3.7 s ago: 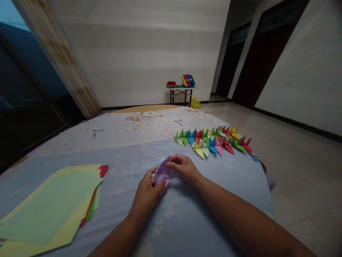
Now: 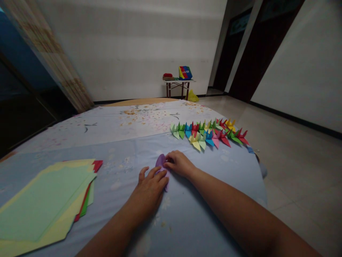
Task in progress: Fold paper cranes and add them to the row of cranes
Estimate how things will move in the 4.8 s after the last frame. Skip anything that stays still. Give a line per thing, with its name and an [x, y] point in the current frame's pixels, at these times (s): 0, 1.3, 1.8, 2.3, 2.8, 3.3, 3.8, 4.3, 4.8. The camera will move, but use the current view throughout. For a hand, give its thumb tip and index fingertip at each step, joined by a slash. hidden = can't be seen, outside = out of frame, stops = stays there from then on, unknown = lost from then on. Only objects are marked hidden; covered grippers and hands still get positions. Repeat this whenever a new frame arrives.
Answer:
left hand: [162, 189]/[170, 181] [162, 189]/[170, 177] [163, 185]/[172, 173] [163, 186]/[173, 174] [167, 183]/[171, 177] [167, 182]/[172, 174] [154, 164]/[155, 152] [156, 158]/[155, 156] [160, 161]/[159, 163]
right hand: [165, 165]/[165, 162] [165, 163]/[166, 160] [165, 159]/[164, 158] [162, 160]/[164, 159] [163, 158]/[163, 159] [164, 151]/[167, 154] [166, 161]/[166, 161] [163, 153]/[165, 152] [159, 155]/[162, 154]

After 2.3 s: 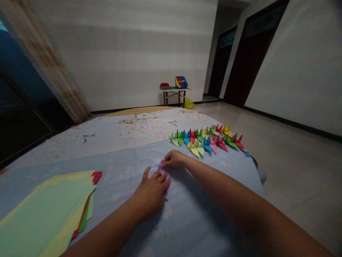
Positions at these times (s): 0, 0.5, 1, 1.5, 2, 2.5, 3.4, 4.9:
purple origami paper: [164, 173] [163, 170] [164, 168] [162, 178] [163, 171] [162, 174] [161, 181] [163, 181]
left hand: [164, 195]/[174, 182] [169, 192]/[172, 185] [168, 191]/[173, 182] [155, 173]/[156, 160] [157, 167]/[156, 164] [161, 169]/[160, 171] [159, 177]/[159, 178] [160, 183]/[162, 174]
right hand: [163, 168]/[164, 168] [163, 166]/[164, 167] [164, 159]/[167, 162] [166, 169]/[166, 169] [163, 161]/[165, 160] [160, 164]/[162, 162] [164, 174]/[163, 168] [164, 172]/[164, 164]

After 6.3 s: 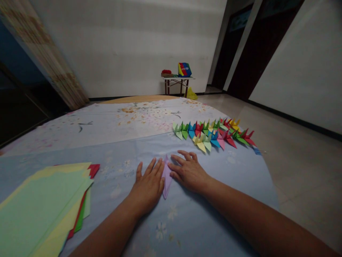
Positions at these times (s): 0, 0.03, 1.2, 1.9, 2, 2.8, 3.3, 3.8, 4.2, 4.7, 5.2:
left hand: [163, 179]/[165, 164] [163, 179]/[165, 164] [160, 178]/[163, 164] [164, 180]/[166, 164] [164, 180]/[165, 164] [164, 177]/[163, 163] [162, 177]/[162, 163] [164, 177]/[163, 161] [166, 178]/[170, 173] [165, 177]/[171, 169] [165, 177]/[170, 165]
right hand: [171, 174]/[168, 166] [171, 174]/[168, 166] [167, 168]/[166, 161] [170, 168]/[169, 163] [169, 169]/[168, 166] [169, 170]/[166, 165] [166, 175]/[164, 159] [172, 172]/[163, 159] [170, 169]/[165, 158] [171, 164]/[166, 161] [170, 165]/[166, 160]

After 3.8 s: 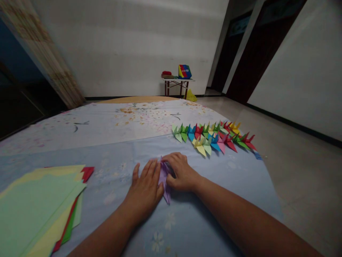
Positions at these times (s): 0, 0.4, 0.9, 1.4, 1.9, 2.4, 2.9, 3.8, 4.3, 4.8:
left hand: [162, 183]/[161, 165] [164, 183]/[168, 178] [163, 182]/[169, 174] [163, 182]/[168, 169] [162, 183]/[166, 167] [161, 182]/[163, 162] [161, 182]/[164, 163] [161, 183]/[162, 165] [162, 183]/[162, 167] [162, 183]/[163, 164]
right hand: [171, 177]/[162, 163] [168, 174]/[163, 161] [170, 168]/[165, 165] [169, 169]/[164, 164] [169, 170]/[164, 164] [170, 170]/[165, 163] [169, 170]/[163, 163] [166, 175]/[163, 164] stops

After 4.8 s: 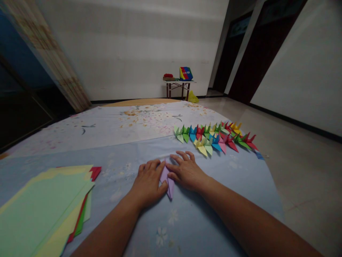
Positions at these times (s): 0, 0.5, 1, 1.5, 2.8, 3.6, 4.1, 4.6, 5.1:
left hand: [165, 181]/[166, 164] [165, 181]/[166, 164] [167, 181]/[168, 171] [166, 181]/[169, 172] [171, 182]/[170, 173] [170, 183]/[169, 173] [166, 208]/[168, 197] [172, 227]/[174, 197] [169, 189]/[171, 179]
right hand: [169, 175]/[166, 166] [169, 174]/[167, 167] [170, 173]/[167, 167] [170, 174]/[167, 167] [168, 169]/[166, 161] [168, 169]/[164, 162] [168, 169]/[164, 161] [169, 169]/[164, 160] [175, 157]/[173, 155]

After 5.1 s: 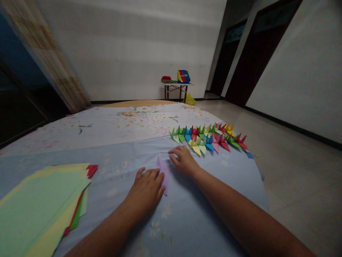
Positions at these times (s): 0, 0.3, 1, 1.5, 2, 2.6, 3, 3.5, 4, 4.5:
purple origami paper: [164, 174] [164, 175] [161, 175] [161, 175] [159, 180] [159, 181] [158, 188] [160, 191] [161, 194] [164, 188]
left hand: [163, 186]/[166, 177] [162, 187]/[165, 175] [158, 167]/[154, 160] [159, 165]/[157, 158] [156, 162]/[158, 167] [155, 161]/[158, 168] [160, 166]/[159, 174] [163, 169]/[159, 179] [165, 170]/[163, 179] [160, 180]/[164, 180]
right hand: [170, 156]/[167, 154] [165, 164]/[165, 165] [160, 163]/[162, 162] [158, 163]/[160, 160] [157, 163]/[162, 167] [157, 163]/[161, 169] [158, 162]/[160, 165] [159, 166]/[160, 169] [160, 166]/[163, 171] [162, 167]/[164, 166]

